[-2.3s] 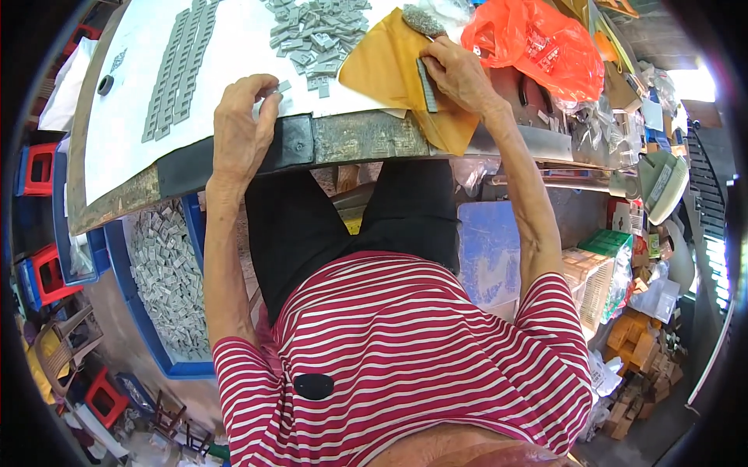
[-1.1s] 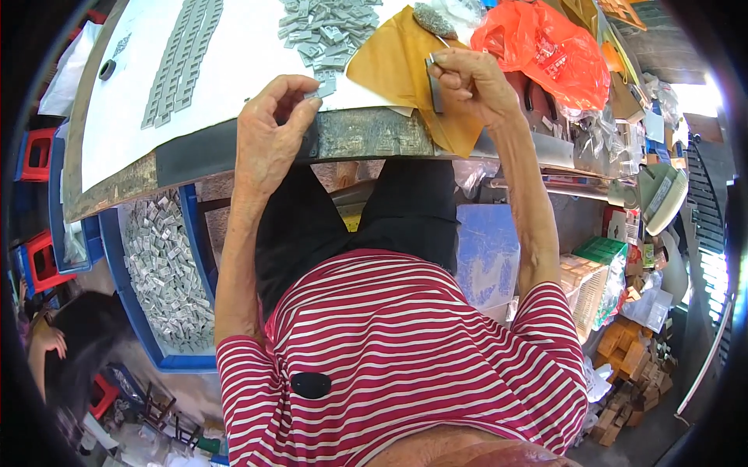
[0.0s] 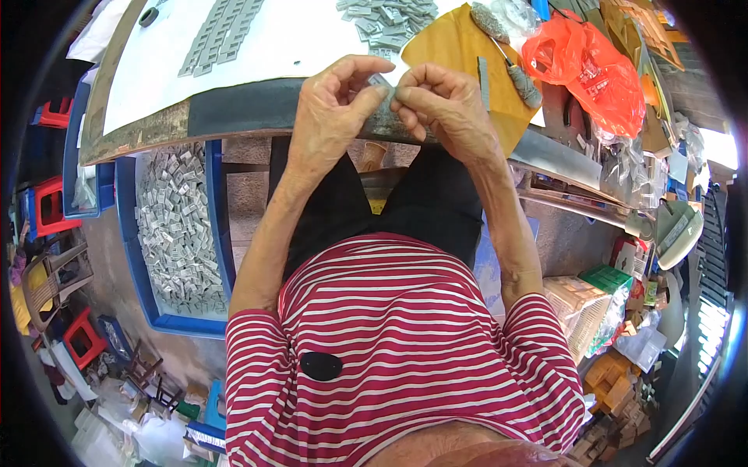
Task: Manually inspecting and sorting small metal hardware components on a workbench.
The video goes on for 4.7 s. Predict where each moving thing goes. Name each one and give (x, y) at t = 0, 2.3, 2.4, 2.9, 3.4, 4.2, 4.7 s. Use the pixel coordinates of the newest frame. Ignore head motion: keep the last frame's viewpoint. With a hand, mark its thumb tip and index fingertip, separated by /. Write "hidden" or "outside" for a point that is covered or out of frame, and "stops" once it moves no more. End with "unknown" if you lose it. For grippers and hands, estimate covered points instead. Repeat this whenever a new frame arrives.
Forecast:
small grey metal plate: (380, 83) (382, 102) (381, 102) (384, 98) (386, 97) (245, 58) (235, 66)
left hand: (385, 93)/(389, 73) (376, 106)/(382, 95) (376, 107)/(381, 92) (375, 105)/(376, 89) (378, 106)/(376, 94) (244, 63)/(240, 55) (229, 70)/(227, 59)

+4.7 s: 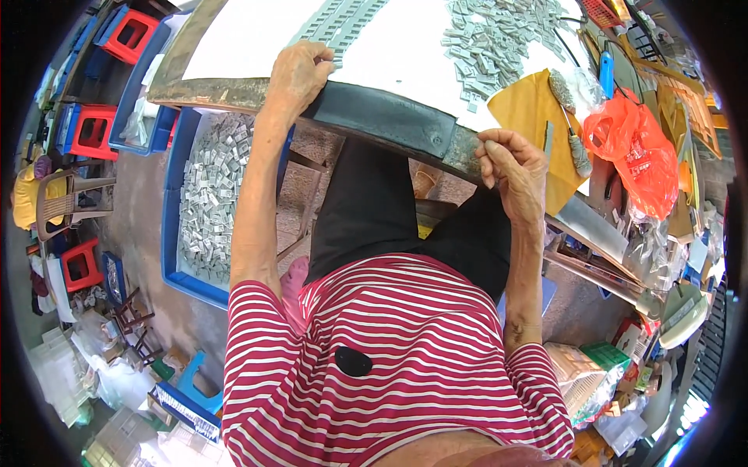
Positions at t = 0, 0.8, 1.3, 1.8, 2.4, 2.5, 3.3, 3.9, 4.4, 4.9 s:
small grey metal plate: hidden hidden hidden hidden (480, 93) (483, 93) (481, 129) (478, 136) (479, 146) (476, 151)
left hand: (330, 64)/(330, 54) (321, 54)/(322, 53) (345, 62)/(352, 53) (435, 77)/(438, 70) (476, 85)/(481, 81) (476, 86)/(482, 81) (479, 132)/(486, 121) (471, 140)/(479, 131) (472, 146)/(481, 141) (476, 148)/(482, 134)
right hand: (492, 144)/(482, 138) (539, 157)/(529, 148) (561, 132)/(561, 126) (552, 126)/(556, 124) (561, 124)/(560, 119) (564, 124)/(562, 120) (526, 138)/(519, 138) (500, 136)/(494, 136) (491, 150)/(489, 145) (487, 154)/(484, 149)

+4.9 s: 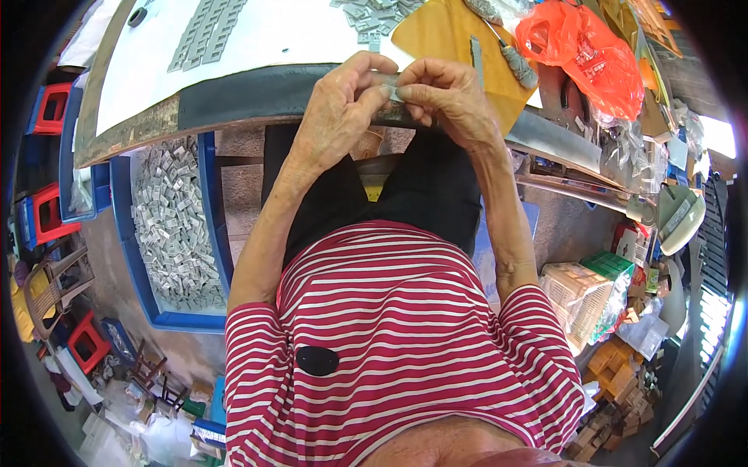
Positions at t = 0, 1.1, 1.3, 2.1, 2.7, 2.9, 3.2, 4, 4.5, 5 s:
small grey metal plate: (389, 92) (260, 55) (219, 56) outside hidden hidden hidden hidden hidden hidden
small grey metal plate: hidden hidden hidden hidden hidden hidden hidden outside (345, 34) (346, 45)
left hand: (387, 89)/(392, 72) (258, 62)/(253, 53) (215, 64)/(213, 55) outside outside outside outside outside (333, 37)/(341, 27) unknown
right hand: (404, 91)/(399, 88) (408, 69)/(396, 69) (407, 69)/(396, 67) (399, 138)/(391, 137) (394, 151)/(386, 147) (394, 154)/(385, 151) (398, 153)/(390, 148) (502, 58)/(495, 58) (479, 35)/(483, 32) (478, 35)/(480, 33)

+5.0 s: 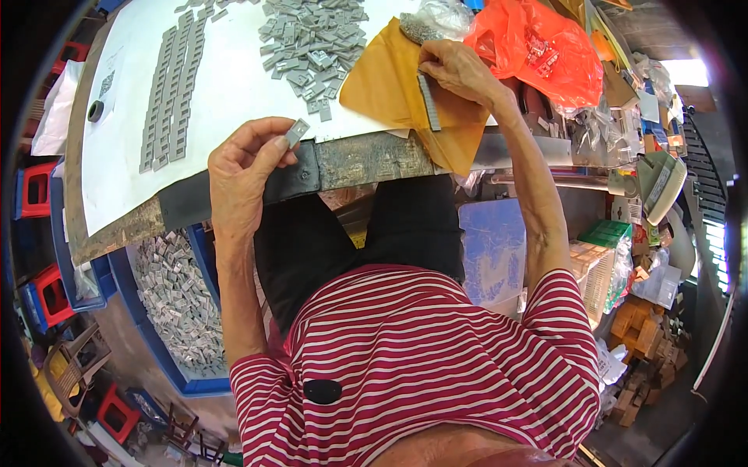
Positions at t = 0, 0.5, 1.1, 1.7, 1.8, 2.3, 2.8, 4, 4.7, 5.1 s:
small grey metal plate: (296, 125) (300, 135) (307, 138) (307, 141) (310, 142) (321, 135) (344, 126) (357, 131) (349, 135) (346, 137)
right hand: (424, 64)/(426, 60) (425, 64)/(427, 58) (428, 63)/(430, 57) (427, 63)/(429, 56) (428, 63)/(431, 56) (426, 62)/(429, 57) (388, 117)/(377, 110) (375, 130)/(370, 122) (365, 135)/(357, 129) (360, 132)/(356, 129)

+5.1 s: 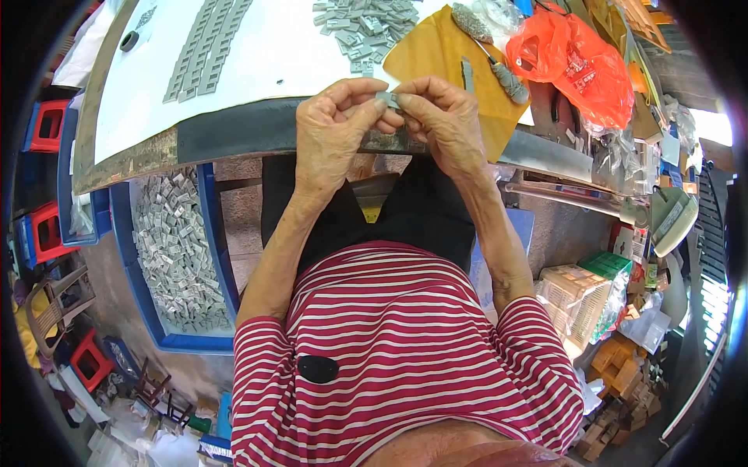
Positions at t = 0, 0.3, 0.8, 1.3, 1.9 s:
small grey metal plate: (387, 99) (386, 100) (386, 102) (375, 88) (369, 79)
left hand: (385, 104)/(386, 85) (384, 103)/(389, 90) (385, 107)/(390, 95) (367, 96)/(368, 81) (361, 88)/(362, 74)
right hand: (401, 98)/(397, 96) (401, 97)/(397, 96) (403, 97)/(399, 98) (396, 83)/(385, 83) (386, 75)/(378, 75)

